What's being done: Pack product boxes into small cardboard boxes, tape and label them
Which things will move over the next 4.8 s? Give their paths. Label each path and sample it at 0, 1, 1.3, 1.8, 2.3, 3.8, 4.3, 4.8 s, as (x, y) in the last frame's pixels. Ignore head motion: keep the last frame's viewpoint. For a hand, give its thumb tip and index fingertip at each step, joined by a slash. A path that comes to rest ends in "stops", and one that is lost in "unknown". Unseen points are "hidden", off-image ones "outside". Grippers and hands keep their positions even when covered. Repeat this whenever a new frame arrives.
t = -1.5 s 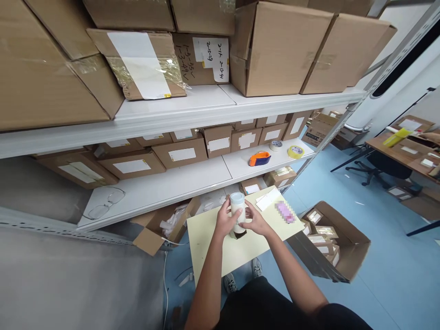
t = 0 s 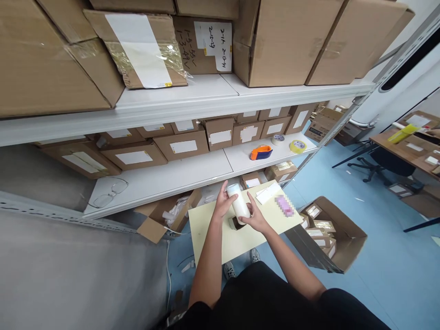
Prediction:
white bottle with pale blue lid: (238, 202) (237, 211) (235, 210) (233, 219) (219, 215) (201, 216) stops
green product box: (239, 223) (241, 224) (239, 221) (234, 222) (220, 218) (203, 218) stops
orange and blue tape dispenser: (261, 152) (261, 152) (261, 152) (261, 152) (261, 152) (261, 152) (258, 154) (248, 185)
left hand: (238, 193)/(228, 180) (241, 211)/(237, 199) (238, 213)/(235, 201) (236, 221)/(229, 207) (218, 216)/(210, 210) (256, 195)/(251, 187) (245, 217)/(237, 209) (236, 231)/(231, 222)
right hand: (239, 217)/(248, 193) (242, 231)/(242, 212) (240, 223)/(239, 211) (240, 222)/(238, 212) (222, 218)/(223, 209) (272, 167)/(271, 155) (260, 159)/(259, 153) (252, 192)/(252, 185)

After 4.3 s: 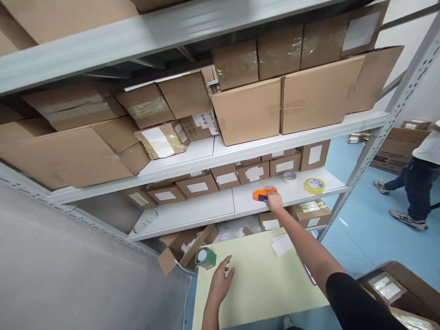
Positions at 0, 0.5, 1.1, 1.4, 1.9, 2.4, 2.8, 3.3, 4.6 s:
orange and blue tape dispenser: (264, 194) (251, 229) (273, 265) (294, 280) (296, 284) (304, 284) stops
left hand: (233, 269)/(232, 256) (220, 284)/(222, 271) (219, 297)/(220, 286) (236, 292)/(236, 281) (251, 292)/(248, 280) (224, 316)/(219, 304) outside unknown
right hand: (266, 200)/(265, 193) (252, 238)/(253, 229) (277, 278)/(274, 266) (297, 291)/(294, 283) (295, 283)/(294, 277) (252, 273)/(248, 260) outside unknown

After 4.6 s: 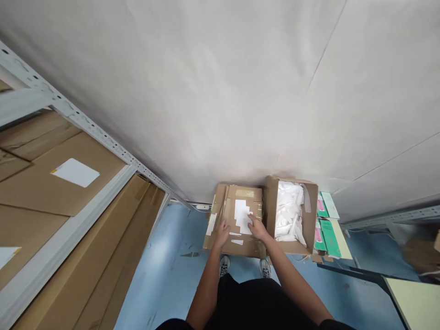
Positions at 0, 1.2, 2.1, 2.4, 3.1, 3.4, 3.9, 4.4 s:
small cardboard box with white labels: (241, 213) (229, 211) (326, 271) outside outside outside outside outside
left hand: (232, 224)/(229, 218) (201, 221)/(205, 217) (287, 284)/(291, 249) outside outside outside outside outside
right hand: (248, 225)/(246, 215) (240, 225)/(246, 216) outside/(373, 329) outside outside outside outside outside

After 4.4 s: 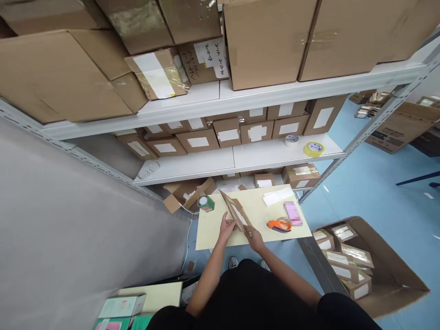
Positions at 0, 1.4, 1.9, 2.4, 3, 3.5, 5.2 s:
small cardboard box with white labels: (237, 212) (234, 214) (233, 213) (233, 215) (233, 213) (242, 215) (248, 219)
left hand: (236, 219)/(227, 212) (222, 223)/(218, 211) (221, 217)/(214, 203) (220, 216)/(222, 209) (225, 218)/(224, 209) (230, 220)/(228, 212) (251, 215)/(250, 218)
right hand: (246, 234)/(242, 226) (248, 213)/(248, 211) (249, 212)/(251, 208) (243, 219)/(247, 210) (244, 220)/(249, 211) (277, 227)/(277, 221) unknown

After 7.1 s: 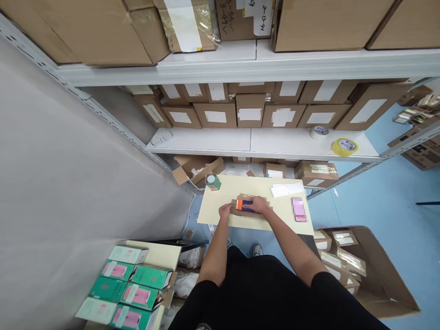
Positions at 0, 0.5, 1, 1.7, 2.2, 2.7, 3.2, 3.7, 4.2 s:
orange and blue tape dispenser: (245, 204) (244, 206) (244, 206) (293, 214) (275, 212) (287, 217) stops
small cardboard box with white labels: (247, 207) (248, 207) (249, 206) (252, 206) (252, 205) (253, 204) (252, 205) (251, 198) (249, 203)
left hand: (234, 202)/(232, 205) (234, 207)/(233, 206) (237, 212)/(240, 202) (238, 211)/(239, 198) unknown
right hand: (242, 206)/(250, 206) (242, 206)/(250, 207) (242, 207)/(251, 207) (287, 212)/(296, 215) (272, 212)/(275, 213) (270, 206)/(270, 210) (263, 207)/(268, 207) (270, 199)/(267, 200) (264, 209)/(265, 202)

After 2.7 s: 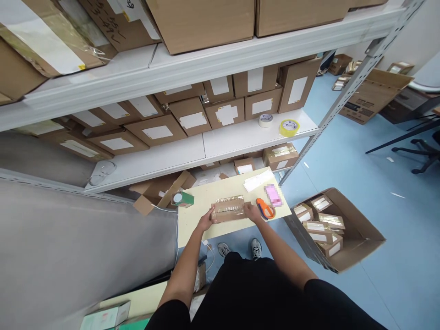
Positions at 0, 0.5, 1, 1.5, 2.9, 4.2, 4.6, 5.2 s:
small cardboard box with white labels: (228, 209) (227, 210) (223, 204) (225, 209) (225, 207) (224, 234) (197, 296) outside
left hand: (218, 221)/(215, 206) (219, 211)/(208, 206) (207, 206)/(203, 205) (217, 216)/(213, 209) (217, 225)/(218, 217) unknown
right hand: (244, 205)/(247, 208) (239, 208)/(244, 206) (241, 199)/(240, 200) (240, 209)/(240, 202) (234, 212)/(229, 192) (223, 221)/(217, 215) (183, 286)/(172, 276) outside

